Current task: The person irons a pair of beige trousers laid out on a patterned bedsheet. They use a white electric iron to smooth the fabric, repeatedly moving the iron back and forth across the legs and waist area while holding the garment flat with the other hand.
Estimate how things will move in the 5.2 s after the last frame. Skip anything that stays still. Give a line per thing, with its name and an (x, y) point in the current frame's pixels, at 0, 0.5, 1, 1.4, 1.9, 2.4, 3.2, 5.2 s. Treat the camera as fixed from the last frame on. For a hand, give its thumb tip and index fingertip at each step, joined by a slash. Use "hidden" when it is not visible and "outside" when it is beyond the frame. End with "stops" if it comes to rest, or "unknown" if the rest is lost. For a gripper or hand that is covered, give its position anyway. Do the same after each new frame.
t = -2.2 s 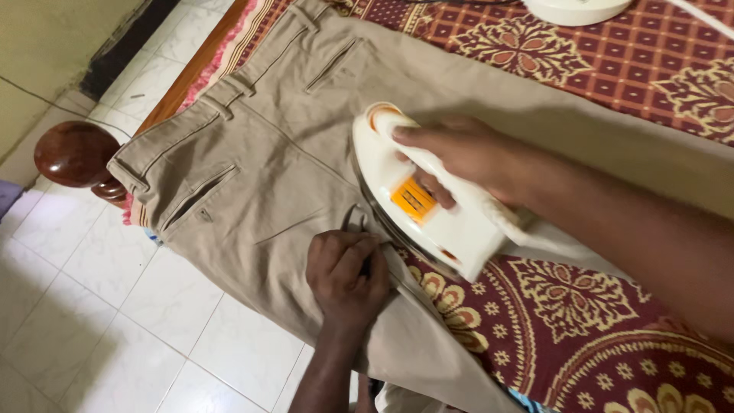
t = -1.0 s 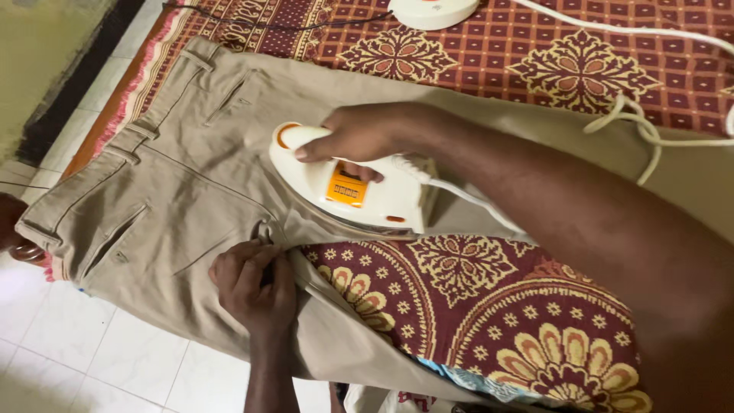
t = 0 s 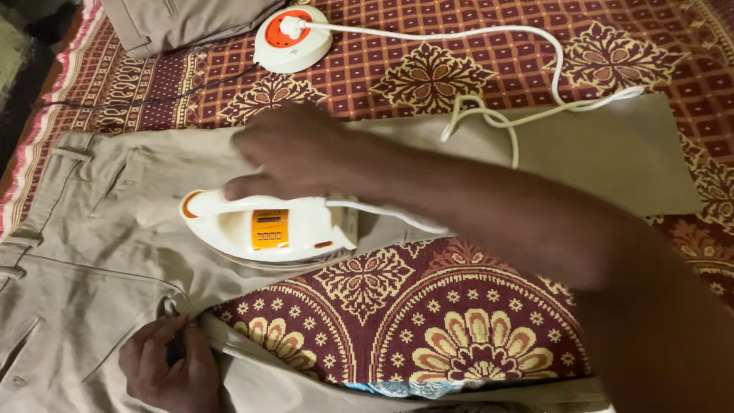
white electric iron: (267, 227) (265, 231) (308, 223) (307, 225) (289, 221) stops
beige trousers: (229, 184) (332, 171) (336, 167) (333, 170) (342, 178) (342, 176) (352, 175) (227, 252)
left hand: (187, 324)/(185, 326) (205, 285)/(192, 266) (309, 227)/(318, 172) (311, 234)/(325, 190) (427, 298)/(435, 277) (424, 275)/(430, 247) (434, 274)/(455, 243) (621, 324)/(644, 276)
right hand: (249, 199)/(283, 167) (621, 179)/(640, 140) (647, 231)/(627, 202) (668, 222)/(657, 206) (675, 217)/(671, 194) (702, 198)/(708, 170) (685, 144)/(705, 110) (524, 165)/(512, 109)

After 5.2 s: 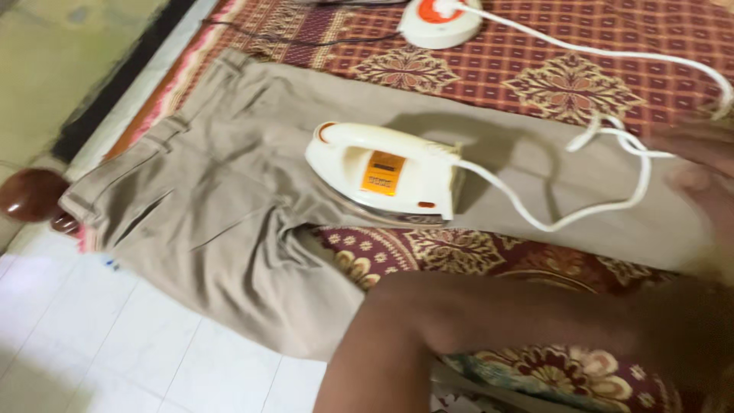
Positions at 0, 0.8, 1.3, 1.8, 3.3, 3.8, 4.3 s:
white electric iron: (384, 170) (445, 185) (555, 203) (448, 169) (680, 220) outside outside
left hand: (690, 397)/outside (299, 158)/(292, 137) (306, 173)/(296, 144) (306, 169)/(308, 137) (368, 217)/(394, 145) (366, 218)/(398, 145) (359, 219)/(393, 145)
right hand: (649, 190)/(657, 129) (423, 167)/(402, 107) (542, 191)/(556, 181) (418, 149)/(442, 159) (665, 214)/(676, 210) outside outside

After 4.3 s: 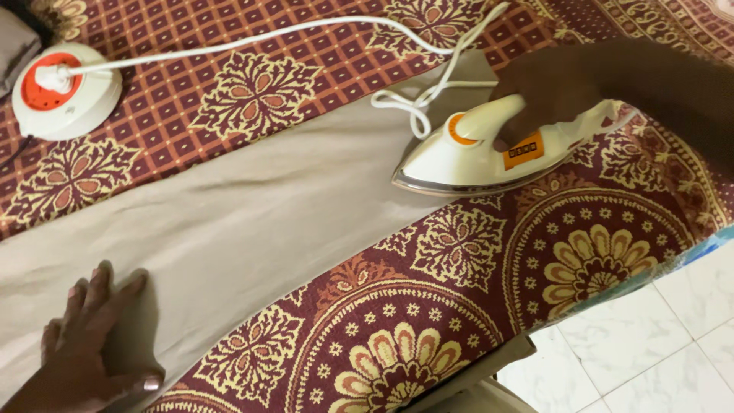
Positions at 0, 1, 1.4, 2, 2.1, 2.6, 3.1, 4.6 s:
white electric iron: (499, 149) (457, 166) (445, 169) (428, 181) (424, 186) (411, 197) (388, 206) (358, 220)
left hand: (162, 381)/(138, 278) (166, 377)/(139, 277) (162, 379)/(139, 278) (185, 309)/(158, 233) (228, 308)/(202, 230) (218, 360)/(207, 243) (220, 353)/(211, 242) (216, 355)/(213, 240)
right hand: (505, 148)/(506, 127) (456, 177)/(471, 149) (444, 181)/(462, 155) (420, 190)/(431, 165) (422, 191)/(427, 167) (409, 205)/(426, 182) (380, 226)/(406, 202) (343, 241)/(380, 213)

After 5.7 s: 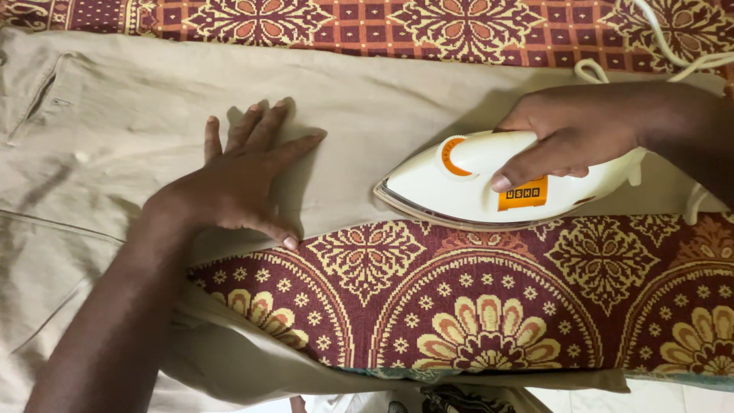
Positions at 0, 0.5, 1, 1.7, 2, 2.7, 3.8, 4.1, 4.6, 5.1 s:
white electric iron: (505, 180) (488, 177) (468, 179) (412, 194) (403, 197) (349, 217) (251, 240) (201, 246) (158, 230) (221, 265)
beige trousers: (304, 172) (304, 172) (304, 172) (304, 172) (304, 172) (205, 204) (169, 219) (145, 229) (114, 244) (116, 236)
left hand: (294, 260)/(323, 134) (274, 262)/(297, 138) (246, 272)/(267, 140) (196, 274)/(207, 188) (152, 280)/(170, 256) (158, 320)/(145, 316) (155, 305)/(134, 300) (151, 309)/(131, 306) (147, 313)/(127, 305) (148, 317)/(133, 332)
right hand: (498, 193)/(528, 179) (476, 191)/(505, 176) (457, 188)/(493, 172) (398, 205)/(439, 180) (389, 210)/(427, 183) (330, 233)/(371, 204) (197, 241)/(240, 230) (122, 229)/(195, 239) (60, 192)/(128, 213) (148, 218)/(200, 245)

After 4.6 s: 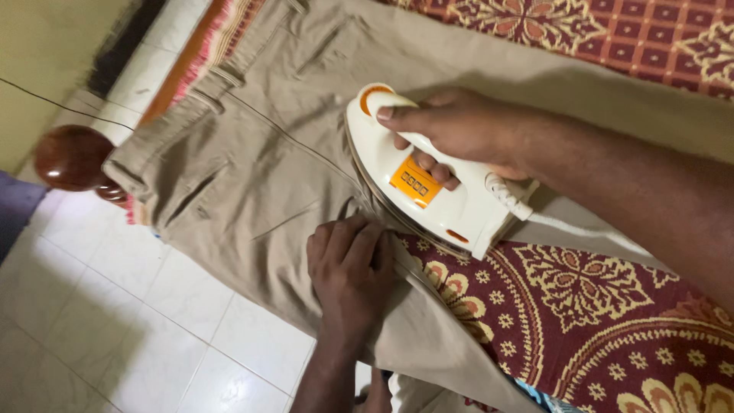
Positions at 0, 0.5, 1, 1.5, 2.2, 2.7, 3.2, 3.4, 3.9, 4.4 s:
white electric iron: (427, 174) (475, 227) (434, 184) (425, 152) (731, 225) (673, 180) (711, 172) outside outside outside
beige trousers: (333, 178) (342, 175) (339, 181) (364, 189) (438, 188) (538, 148) stops
left hand: (386, 240)/(382, 227) (383, 244)/(379, 251) (378, 238)/(365, 262) (381, 239)/(368, 267) (375, 254)/(362, 269) (390, 137)/(376, 99) (413, 61)/(404, 23) (435, 87)/(432, 41) (435, 89)/(439, 49) (441, 102)/(442, 57)
right hand: (383, 118)/(403, 153) (439, 160)/(452, 200) (394, 120)/(402, 155) (375, 90)/(397, 123) (664, 160)/(656, 175) (604, 142)/(598, 149) (651, 133)/(625, 118) outside (631, 187)/(627, 195) outside

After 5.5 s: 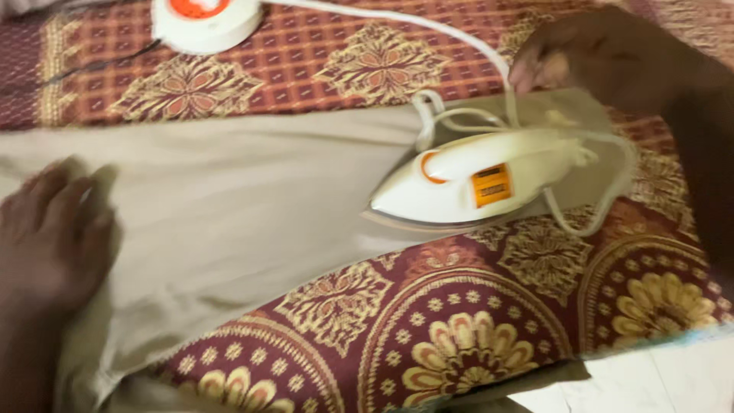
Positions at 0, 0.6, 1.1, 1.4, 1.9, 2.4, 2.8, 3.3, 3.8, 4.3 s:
white electric iron: (473, 180) (473, 180) (473, 180) (473, 180) (431, 178) (364, 173) (430, 159) (391, 167) (454, 130) (345, 138)
white power cord: (505, 92) (494, 85) outside outside (447, 22) stops
left hand: (102, 220)/(83, 195) (106, 212)/(101, 185) (94, 208)/(70, 168) (90, 202)/(67, 162) (131, 195)/(101, 145) (180, 186)/(167, 143) (185, 186)/(170, 142) (181, 187)/(165, 142) (173, 193)/(158, 149) (172, 195)/(163, 149)
right hand: (536, 83)/(517, 83) (544, 176)/(538, 146) outside outside (423, 146)/(394, 119) (325, 157)/(337, 127) (401, 146)/(388, 136) (381, 187)/(361, 152) (449, 155)/(431, 102) (312, 159)/(315, 107)

